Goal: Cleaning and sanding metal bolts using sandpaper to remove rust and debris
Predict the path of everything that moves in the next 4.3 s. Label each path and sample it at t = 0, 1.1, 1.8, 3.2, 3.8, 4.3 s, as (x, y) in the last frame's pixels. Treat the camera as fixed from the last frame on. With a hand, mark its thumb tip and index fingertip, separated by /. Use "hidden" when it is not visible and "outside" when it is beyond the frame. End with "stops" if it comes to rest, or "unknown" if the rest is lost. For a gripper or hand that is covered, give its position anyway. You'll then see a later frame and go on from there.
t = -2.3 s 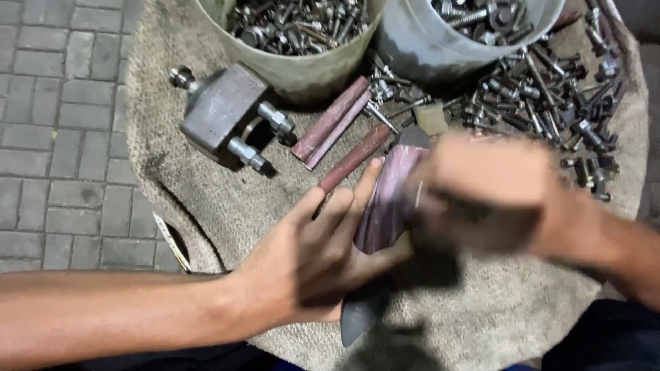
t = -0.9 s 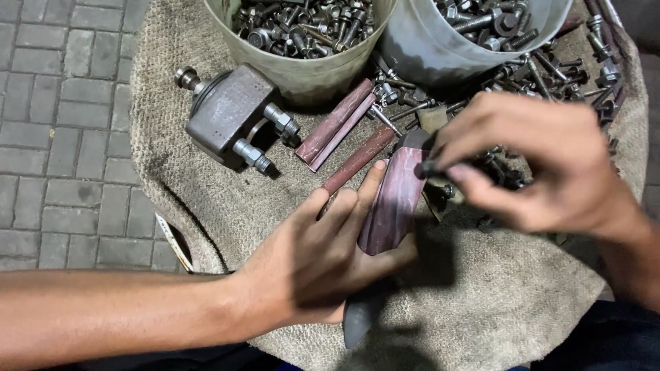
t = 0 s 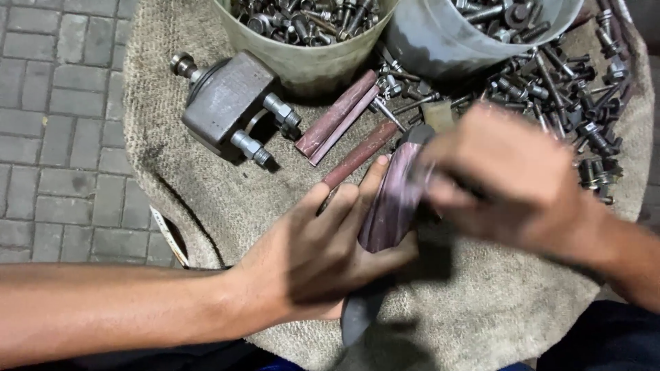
left hand: (372, 254)/(412, 234) (365, 261)/(419, 230) (372, 266)/(421, 227) (365, 281)/(425, 229) (381, 270)/(401, 256) (350, 296)/(375, 267)
right hand: (412, 183)/(418, 175) (441, 208)/(435, 179) (417, 205)/(406, 200) (414, 196)/(413, 184) (414, 177)/(417, 158) (406, 236)/(396, 228)

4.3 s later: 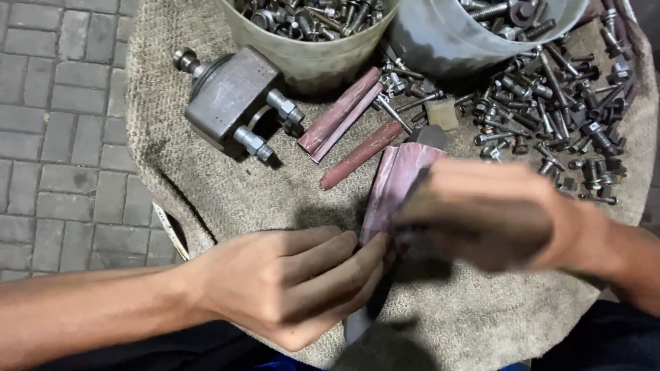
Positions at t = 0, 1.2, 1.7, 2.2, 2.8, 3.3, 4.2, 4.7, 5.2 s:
flanged hex bolt: hidden (514, 102) (517, 147) (492, 147) (487, 148) (423, 187) hidden hidden hidden
left hand: (355, 293)/(380, 264) (358, 282)/(384, 257) (360, 278)/(383, 254) (357, 277)/(380, 255) (358, 279)/(377, 255) (355, 275)/(364, 262) (360, 279)/(376, 255) (360, 287)/(369, 267) (357, 294)/(374, 267)
right hand: (411, 234)/(401, 226) (524, 107)/(542, 77) (526, 151)/(537, 127) (502, 156)/(507, 126) (493, 159)/(494, 131) (428, 202)/(417, 186) (423, 195)/(411, 182) (393, 245)/(388, 230) (390, 225)/(423, 241)

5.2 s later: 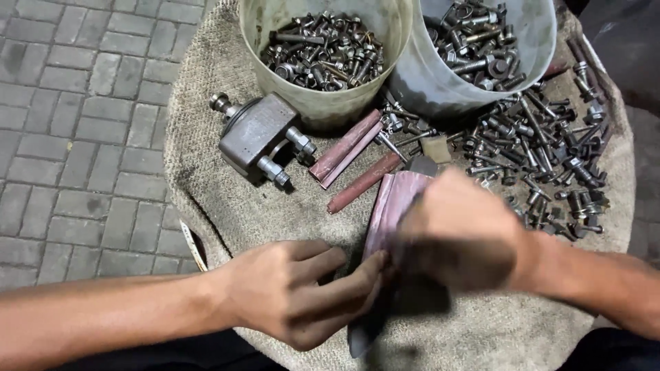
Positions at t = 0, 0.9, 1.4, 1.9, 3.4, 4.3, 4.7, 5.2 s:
folded pink sandpaper sheet: (392, 216) (402, 214) (423, 221) (423, 221) (402, 227) (434, 218) (452, 186) (464, 144)
flanged hex bolt: hidden (483, 167) (458, 214) (431, 213) (399, 202) (384, 188) (397, 201) (399, 206)
left hand: (361, 299)/(376, 278) (362, 282)/(387, 268) (432, 244)/(458, 181) (429, 228)/(436, 200) (398, 210)/(400, 193) (374, 188)/(395, 178) (396, 203)/(401, 193) (387, 216)/(405, 203)
right hand: (391, 246)/(421, 261) (490, 175)/(482, 156) (473, 221)/(473, 202) (432, 211)/(445, 173) (438, 210)/(415, 167) (467, 193)/(444, 192) (465, 210)/(435, 182) (471, 156)/(461, 127)

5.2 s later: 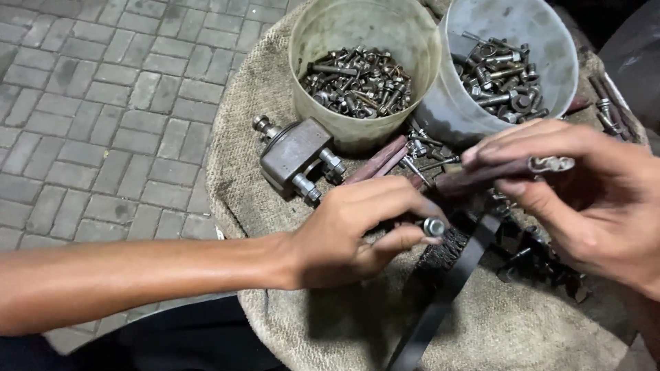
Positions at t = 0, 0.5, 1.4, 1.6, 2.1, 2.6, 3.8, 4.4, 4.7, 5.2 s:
folded pink sandpaper sheet: (500, 173) (624, 159) (564, 216) (579, 225) (620, 202) (601, 219) (601, 197) (578, 195) (576, 184) (583, 200)
flanged hex bolt: (433, 227) (642, 268) (500, 239) (503, 246) (536, 206) (517, 208) (514, 222) stops
left hand: (424, 234)/(438, 224) (570, 274)/(582, 234) (495, 241)/(492, 225) (499, 262)/(495, 232) (522, 213)/(537, 205) (505, 221)/(523, 215) (491, 232)/(510, 226) (477, 234)/(503, 218) (489, 235)/(496, 221) (473, 228)/(489, 219)
right hand: (501, 184)/(492, 157) (585, 208)/(585, 135) (535, 270)/(564, 209) (542, 280)/(558, 216) (547, 228)/(574, 206) (579, 292)/(574, 221) (523, 292)/(525, 242) (520, 282)/(511, 261) (508, 257)/(503, 220) (510, 270)/(492, 246)

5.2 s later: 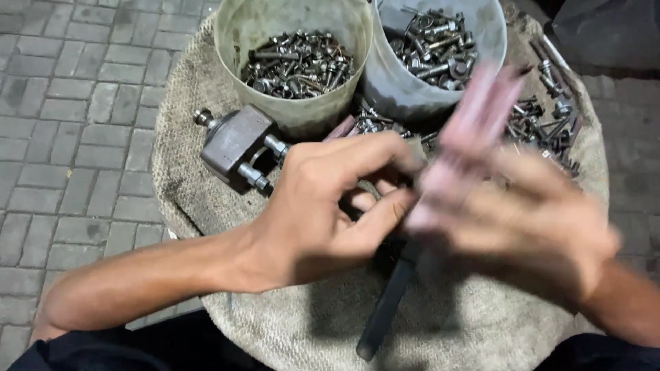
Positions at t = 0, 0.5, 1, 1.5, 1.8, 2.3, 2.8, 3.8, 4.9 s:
folded pink sandpaper sheet: (467, 147) (544, 47) (481, 115) (468, 116) (488, 114) (498, 116) (472, 154) (468, 165) (523, 95)
flanged hex bolt: (431, 182) (430, 178) (431, 179) (423, 168) (428, 179) (434, 191) hidden hidden (436, 181)
left hand: (398, 194)/(413, 184) (429, 196)/(432, 183) (435, 204)/(444, 191) (421, 190)/(430, 170) (421, 198)/(419, 206) (428, 215)/(419, 221) (427, 211)/(422, 204) (403, 172)/(409, 188) (402, 171)/(430, 172)
right hand: (442, 232)/(419, 210) (503, 174)/(495, 119) (473, 217)/(461, 155) (434, 203)/(433, 158) (442, 209)/(438, 177) (441, 215)/(441, 191) (440, 235)/(433, 206) (442, 232)/(417, 246) (494, 145)/(465, 148)

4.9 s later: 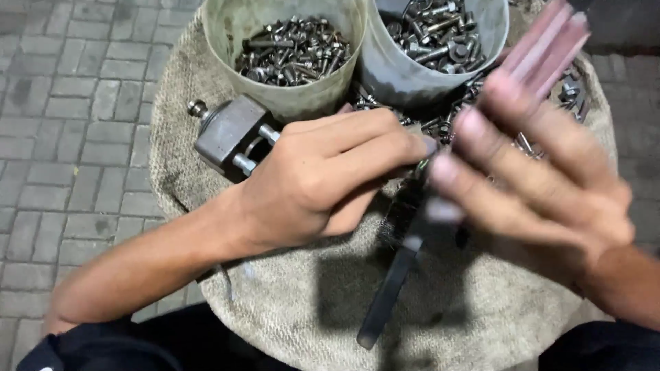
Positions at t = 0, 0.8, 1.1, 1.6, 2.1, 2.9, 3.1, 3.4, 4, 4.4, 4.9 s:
folded pink sandpaper sheet: (521, 74) (470, 153) (476, 144) (524, 102) (476, 136) (514, 84) (497, 110) (496, 111) (493, 130) (463, 158) (477, 144)
flanged hex bolt: (428, 165) hidden hidden (431, 179) (429, 174) (426, 166) (425, 157) (426, 160) (425, 165) (424, 169) (431, 165)
left hand: (393, 156)/(423, 157) (406, 160)/(416, 178) (406, 180)/(421, 172) (402, 154)/(432, 160) (415, 164)/(409, 159) (367, 143)/(418, 150) (378, 151)/(417, 147) (400, 162)/(419, 152) (409, 175)/(432, 161) (383, 161)/(429, 163) (403, 168)/(421, 181)
right hand: (492, 128)/(461, 132) (486, 146)/(447, 151) (463, 166)/(464, 142) (486, 188)/(522, 118) (422, 182)/(416, 187) (472, 136)/(434, 173) (477, 127)/(436, 157) (500, 107)/(458, 138) (476, 147)/(443, 149) (454, 159)/(437, 155) (463, 163)/(463, 141)

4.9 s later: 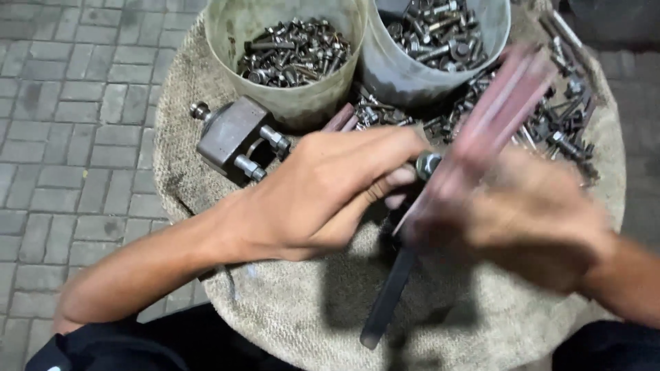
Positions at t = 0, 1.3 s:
left hand: (399, 168)/(419, 180) (408, 159)/(424, 156)
right hand: (463, 161)/(462, 140) (461, 199)/(440, 156)

